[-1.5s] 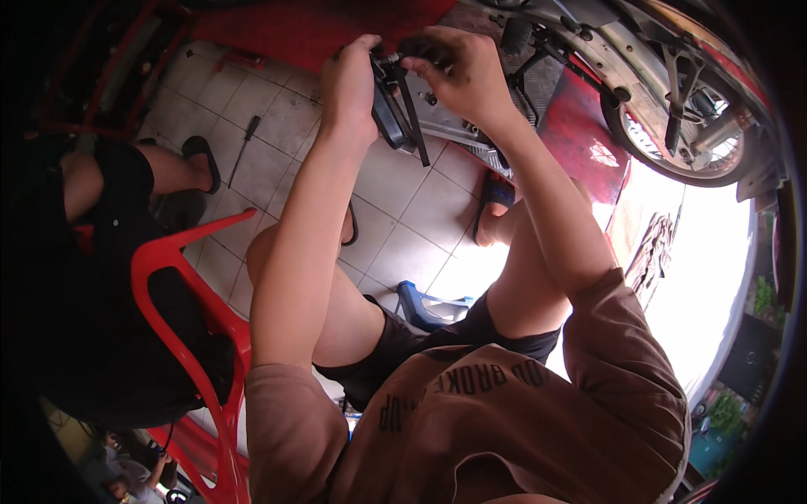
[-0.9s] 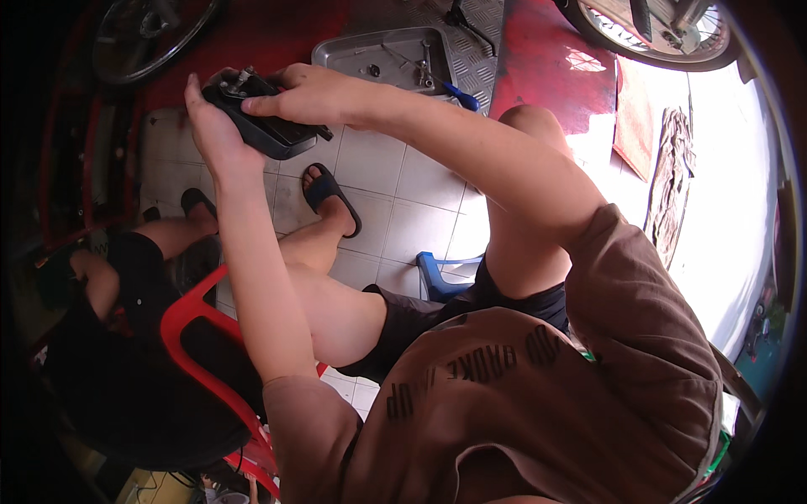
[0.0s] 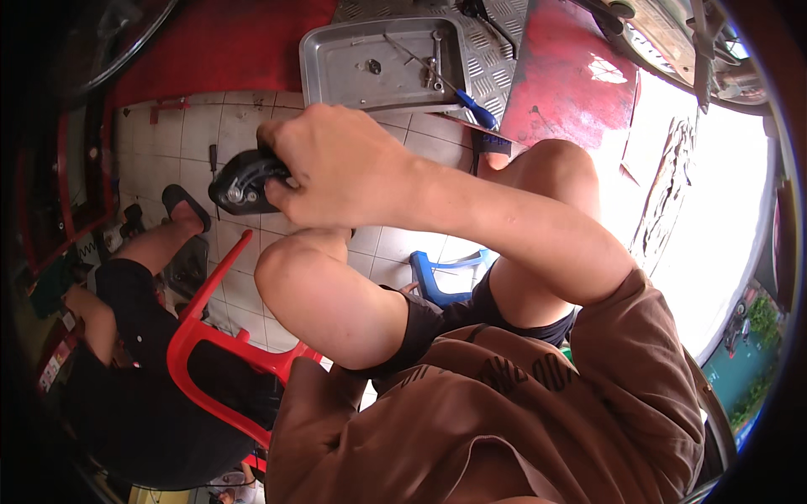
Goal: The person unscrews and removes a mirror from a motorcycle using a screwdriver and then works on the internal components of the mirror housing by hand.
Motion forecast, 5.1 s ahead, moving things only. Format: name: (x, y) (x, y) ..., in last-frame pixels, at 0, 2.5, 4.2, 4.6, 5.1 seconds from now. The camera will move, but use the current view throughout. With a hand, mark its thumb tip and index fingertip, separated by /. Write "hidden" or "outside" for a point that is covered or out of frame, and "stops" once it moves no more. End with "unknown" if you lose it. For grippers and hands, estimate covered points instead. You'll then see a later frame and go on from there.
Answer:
black motorcycle mirror with arm: (250, 183) (551, 502) (437, 5) (475, 5) outside
right hand: (285, 186)/(296, 162) outside outside (510, 2)/(488, 2) outside

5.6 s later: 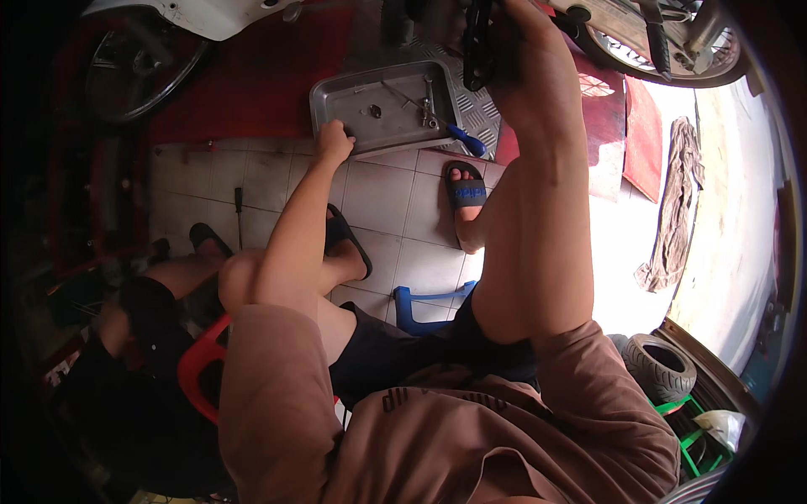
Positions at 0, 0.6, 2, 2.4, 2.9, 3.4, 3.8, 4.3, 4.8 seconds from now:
black motorcycle mirror with arm: (469, 38) (482, 39) (385, 49) (429, 15) outside outside (411, 0) (335, 51) (338, 53)
small black mirror mounting clamp: (375, 111) (372, 113) (307, 100) (376, 143) (353, 138) (319, 132) (278, 126) (277, 116) (256, 131)
silver ball-ended mirror stud: (426, 113) (426, 113) (426, 113) (426, 113) (423, 114) (418, 143) (290, 74) (297, 72) (289, 91)
left hand: (352, 138)/(343, 127) (378, 119)/(365, 100) (292, 90)/(320, 84) (377, 137)/(383, 147) (423, 120)/(411, 119) (417, 136)/(396, 128) (283, 88)/(313, 89) (305, 98)/(316, 90) (281, 137)/(259, 81)
right hand: outside outside outside outside outside outside (366, 42)/(368, 29) (309, 83)/(322, 96) (308, 92)/(321, 98)

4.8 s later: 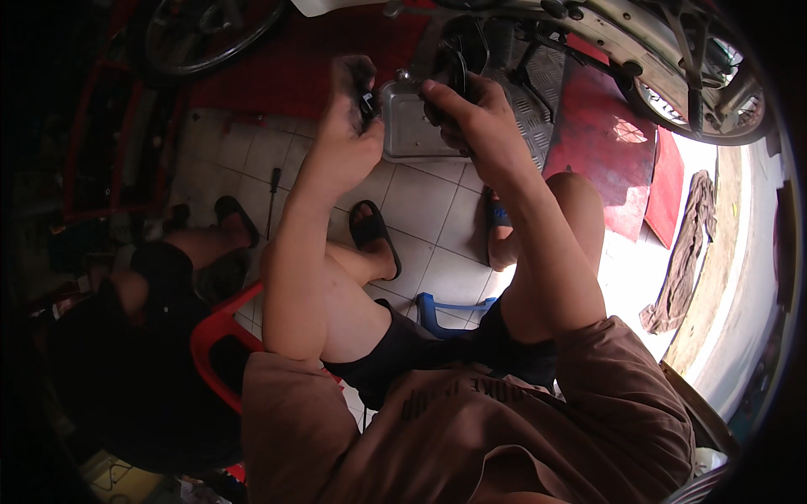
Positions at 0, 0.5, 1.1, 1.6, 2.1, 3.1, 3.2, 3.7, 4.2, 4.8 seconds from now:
black motorcycle mirror with arm: (460, 60) (471, 65) (462, 65) (490, 55) (498, 54) (484, 56) (485, 56) (475, 76) (510, 49) (524, 51)
small black mirror mounting clamp: (366, 106) (400, 89) (403, 82) (408, 74) (413, 77) (415, 69) (413, 69) (375, 69) (378, 86) (382, 85)
silver ball-ended mirror stud: (409, 79) (421, 88) (421, 86) (422, 81) (430, 84) (433, 91) (437, 100) (407, 105) (398, 121) (375, 120)
left hand: (381, 119)/(374, 61) (401, 105)/(405, 67) (410, 93)/(408, 59) (406, 86)/(407, 67) (417, 91)/(411, 67) (416, 77)/(403, 50) (412, 77)/(401, 50) (364, 80)/(362, 52) (358, 96)/(369, 85) (357, 98)/(380, 88)
right hand: (428, 86)/(431, 95) (432, 88)/(434, 94) (434, 85)/(434, 93) (439, 86)/(441, 87) (444, 92)/(444, 77) (444, 80)/(436, 78) (448, 76)/(435, 79) (477, 55)/(440, 51) (469, 54)/(446, 46) (475, 47)/(461, 41)

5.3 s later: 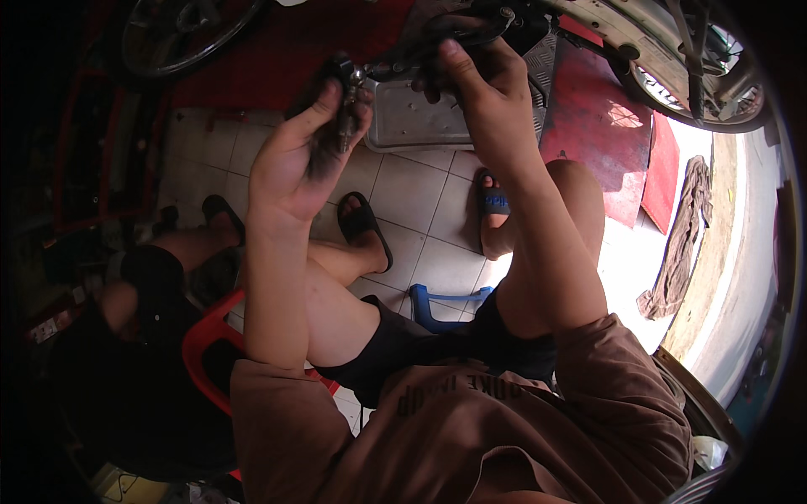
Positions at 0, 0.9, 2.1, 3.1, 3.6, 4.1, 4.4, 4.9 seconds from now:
black motorcycle mirror with arm: (511, 25) (505, 29) (573, 38) (533, 34) (500, 97) (482, 94) (468, 88) (320, 57)
small black mirror mounting clamp: (344, 67) (375, 76) (400, 132) (396, 133) (441, 256) (437, 236) (442, 229) (422, 128)
silver ball-ended mirror stud: (348, 111) (375, 107) hidden hidden hidden hidden hidden hidden
left hand: (323, 81)/(347, 66) (368, 82)/(370, 68) (416, 143)/(386, 82) (385, 139)/(398, 124) (421, 261)/(442, 235) (426, 219)/(441, 184) (433, 212)/(465, 194) (423, 119)/(434, 127)
right hand: (442, 41)/(432, 30) (416, 60)/(422, 42) (421, 136)/(431, 92) (540, 102)/(473, 99) (491, 259)/(465, 220) (484, 234)/(465, 190) (490, 221)/(457, 168) (429, 143)/(410, 91)

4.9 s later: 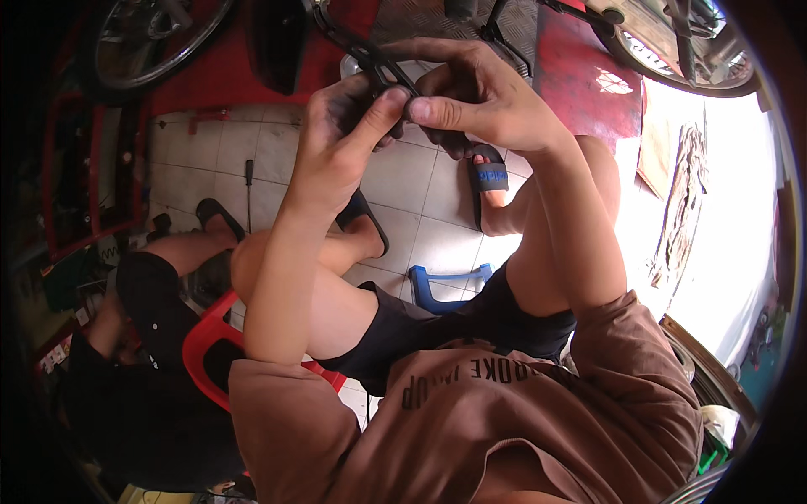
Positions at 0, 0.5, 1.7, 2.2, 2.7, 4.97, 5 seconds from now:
black motorcycle mirror with arm: (284, 40) (259, 58) (252, 53) (252, 59) (266, 175) (325, 73) (325, 73)
small black mirror mounting clamp: (398, 101) (401, 88) (399, 68) (399, 79) (412, 73) (396, 33) (397, 31)
silver ball-ended mirror stud: hidden hidden (386, 104) hidden hidden (374, 42) (378, 40)
left hand: (398, 91)/(411, 99) (399, 76)/(404, 86) (378, 62)/(401, 70) (393, 77)/(393, 71) (391, 80)/(388, 57) (294, 80)/(283, 88) (308, 83)/(296, 90)
right hand: (405, 115)/(384, 65) (411, 95)/(382, 61) (413, 73)/(391, 55) (400, 82)/(381, 45) (407, 93)/(385, 34) (388, 20)/(386, 16) (395, 22)/(390, 22)

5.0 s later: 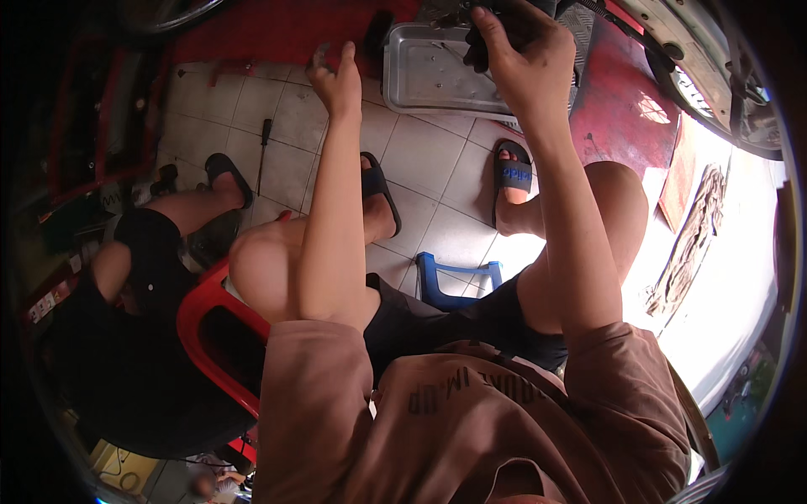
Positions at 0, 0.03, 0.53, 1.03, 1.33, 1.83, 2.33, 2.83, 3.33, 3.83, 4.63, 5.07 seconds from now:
black motorcycle mirror with arm: (376, 40) (376, 40) (374, 23) (338, 31) (291, 15) outside (227, 18) (227, 19) (245, 22) outside outside (369, 195)
small black mirror mounting clamp: (477, 18) (480, 16) (598, 12) (580, 23) (499, 31) (473, 34) (501, 8) outside (481, 0) (484, 10) (524, 7) (566, 39)
silver ball-ended mirror stud: (451, 20) (457, 20) (563, 16) (551, 29) (476, 44) (428, 42) (451, 3) (461, 20) (470, 36) (476, 44) hidden hidden
left hand: (343, 40)/(328, 46) (357, 46)/(340, 51) (377, 30)/(369, 44) (334, 31)/(347, 27) (267, 1)/outside outside outside outside outside outside (500, 9)/outside (558, 66)/outside
right hand: (473, 2)/outside (480, 6)/(473, 4) (604, 17)/(603, 8) (585, 22)/(584, 21) (503, 32)/(500, 35) (474, 47)/(457, 27) (498, 14)/outside (516, 1)/outside (480, 12)/outside (483, 13)/(496, 9) (535, 10)/outside (580, 48)/outside

